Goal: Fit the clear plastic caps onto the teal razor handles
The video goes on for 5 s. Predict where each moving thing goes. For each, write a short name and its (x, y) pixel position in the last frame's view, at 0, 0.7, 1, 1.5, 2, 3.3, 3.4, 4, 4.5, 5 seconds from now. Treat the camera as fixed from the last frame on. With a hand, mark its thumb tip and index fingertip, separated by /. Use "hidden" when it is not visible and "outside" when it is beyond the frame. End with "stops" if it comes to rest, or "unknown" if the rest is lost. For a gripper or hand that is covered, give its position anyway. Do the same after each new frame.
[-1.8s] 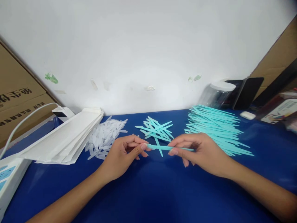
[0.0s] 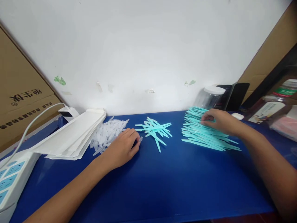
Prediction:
clear plastic cap: (141, 139) (146, 138) (149, 138) (150, 138) (156, 143) hidden hidden hidden hidden hidden
clear plastic cap: hidden hidden hidden hidden hidden hidden (132, 133) (147, 133) (148, 142) (156, 143)
pair of teal razor handles: hidden hidden hidden hidden hidden hidden hidden hidden (192, 123) (174, 141)
left hand: (140, 142)/(139, 145) (144, 139)/(146, 138) (143, 139)/(148, 137) (144, 140)/(149, 139) (147, 146)/(153, 144) (131, 134)/(129, 139) (131, 132)/(130, 137) (144, 135)/(143, 134) (149, 139)/(148, 139) (155, 145)/(155, 145)
right hand: (200, 122)/(204, 123) (172, 139)/(173, 141) (170, 140)/(169, 144) (170, 139)/(171, 142) (167, 140)/(166, 145) (193, 117)/(192, 118) (198, 116)/(197, 117) (193, 124)/(200, 124) (183, 124)/(187, 126) (170, 143)/(168, 143)

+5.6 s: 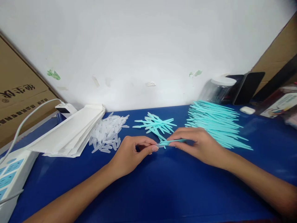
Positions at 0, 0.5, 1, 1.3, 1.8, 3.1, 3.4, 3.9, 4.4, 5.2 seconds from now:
pair of teal razor handles: (174, 142) (174, 143) (169, 146) (175, 131) (170, 126) (167, 145) (160, 149) (160, 138) (179, 135) (179, 135)
clear plastic cap: (129, 149) (129, 149) (129, 149) (129, 149) hidden (152, 147) (154, 148) (142, 137) hidden hidden
left hand: (158, 148)/(159, 148) (158, 148)/(159, 148) (162, 151)/(160, 134) (141, 140)/(136, 139) (137, 152)/(130, 152) (154, 149)/(156, 137) (158, 152)/(159, 141) (149, 137)/(146, 127) (122, 131)/(117, 130) (124, 140)/(118, 144)
right hand: (172, 145)/(167, 144) (172, 148)/(165, 145) (169, 148)/(162, 145) (172, 134)/(168, 132) (169, 127)/(165, 125) (166, 148)/(160, 148) (164, 150)/(160, 152) (173, 138)/(166, 137) (189, 119)/(187, 117) (209, 114)/(211, 115)

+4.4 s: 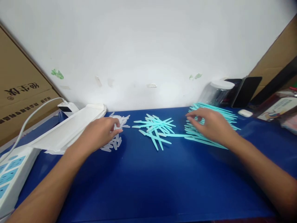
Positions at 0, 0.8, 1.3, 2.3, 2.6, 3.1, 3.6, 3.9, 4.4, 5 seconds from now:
clear plastic cap: hidden hidden hidden (145, 139) (155, 151) (157, 154) (157, 145) (159, 146) (155, 139) hidden
pair of teal razor handles: hidden hidden hidden (182, 131) (178, 135) (175, 142) (177, 136) (177, 137) (174, 134) (174, 126)
left hand: (123, 129)/(119, 129) (126, 138)/(120, 142) (120, 134)/(116, 139) (144, 142)/(137, 148) (154, 157)/(145, 161) (155, 159)/(147, 163) (155, 147)/(149, 153) (156, 147)/(152, 154) (148, 135)/(152, 139) (145, 126)/(144, 129)
right hand: (189, 119)/(187, 117) (209, 115)/(211, 116) (210, 119)/(213, 118) (183, 133)/(183, 133) (180, 135)/(180, 136) (177, 141)/(176, 142) (179, 136)/(178, 139) (177, 138)/(178, 140) (175, 133)/(174, 136) (177, 128)/(172, 126)

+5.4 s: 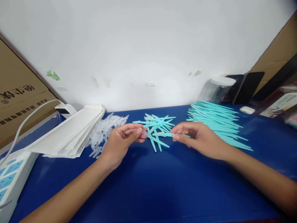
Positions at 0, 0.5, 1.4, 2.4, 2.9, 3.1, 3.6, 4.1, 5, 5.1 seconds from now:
pair of teal razor handles: (174, 135) (175, 135) (172, 148) hidden hidden hidden hidden hidden hidden hidden
clear plastic cap: (145, 133) (150, 134) (159, 147) hidden hidden hidden hidden hidden hidden hidden
left hand: (144, 130)/(143, 128) (149, 137)/(145, 132) (158, 151)/(160, 154) (126, 150)/(124, 127) (130, 134)/(123, 136) (130, 133)/(124, 136) (126, 126)/(123, 130) (127, 123)/(125, 128) (139, 130)/(137, 133) (144, 133)/(141, 135)
right hand: (172, 139)/(171, 137) (172, 138)/(171, 136) (169, 153)/(167, 150) (203, 110)/(203, 104) (208, 112)/(210, 111) (209, 111)/(210, 112) (210, 108)/(210, 109) (203, 110)/(204, 110) (180, 124)/(183, 128) (178, 126)/(179, 129)

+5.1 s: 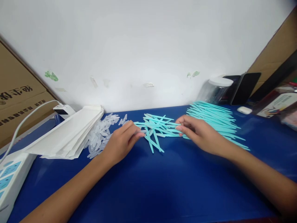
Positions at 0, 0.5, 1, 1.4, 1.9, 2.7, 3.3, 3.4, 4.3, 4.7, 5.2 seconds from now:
small bunch of teal razor handles: (176, 126) (173, 136) (173, 136) (173, 137) (169, 144) (165, 147) (172, 124) (171, 129) (173, 136) stops
clear plastic cap: (142, 132) (152, 140) (153, 142) (156, 143) (158, 150) (158, 153) hidden hidden hidden hidden hidden
clear plastic cap: hidden hidden hidden hidden hidden (151, 167) (142, 148) (144, 151) (148, 152) stops
left hand: (142, 134)/(140, 136) (153, 143)/(149, 146) (156, 144)/(151, 153) (158, 146)/(152, 158) (162, 157)/(154, 168) (165, 161)/(156, 171) (149, 136)/(154, 142) (148, 135)/(153, 137) (151, 134)/(149, 139) (151, 136)/(148, 139) (152, 136)/(151, 140)
right hand: (176, 127)/(178, 129) (170, 137)/(170, 137) (170, 138)/(168, 136) (170, 139)/(168, 136) (167, 148)/(165, 145) (164, 148)/(162, 147) (169, 125)/(169, 124) (167, 131)/(167, 132) (168, 137)/(162, 138) stops

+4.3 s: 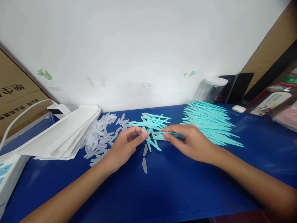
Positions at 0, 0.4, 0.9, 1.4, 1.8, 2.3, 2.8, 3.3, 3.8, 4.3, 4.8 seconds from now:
small bunch of teal razor handles: (171, 134) (170, 135) (171, 134) (171, 136) (169, 141) (170, 135) (171, 136) (176, 135) (174, 134) (173, 135) (173, 137)
clear plastic cap: (144, 165) (144, 165) (144, 165) (144, 165) (144, 165) (144, 165) (144, 165) (144, 165) (144, 165) (144, 162) (149, 144)
clear plastic cap: (148, 133) (150, 138) (151, 138) (155, 140) (157, 143) (156, 137) (157, 139) hidden hidden hidden hidden
left hand: (149, 133)/(147, 138) (149, 135)/(146, 138) (150, 135)/(149, 139) (155, 140)/(153, 144) (157, 142)/(154, 147) (135, 134)/(142, 125) (148, 140)/(152, 125) (144, 132)/(145, 129) (150, 157)/(137, 154) (145, 163)/(142, 164) (149, 142)/(150, 143)
right hand: (165, 136)/(160, 137) (165, 137)/(160, 137) (166, 136)/(161, 136) (166, 139)/(157, 134) (165, 142)/(156, 127) (166, 136)/(164, 135) (167, 139)/(164, 139) (171, 137)/(169, 138) (171, 135)/(169, 136) (171, 137)/(169, 137) (170, 138)/(169, 139)

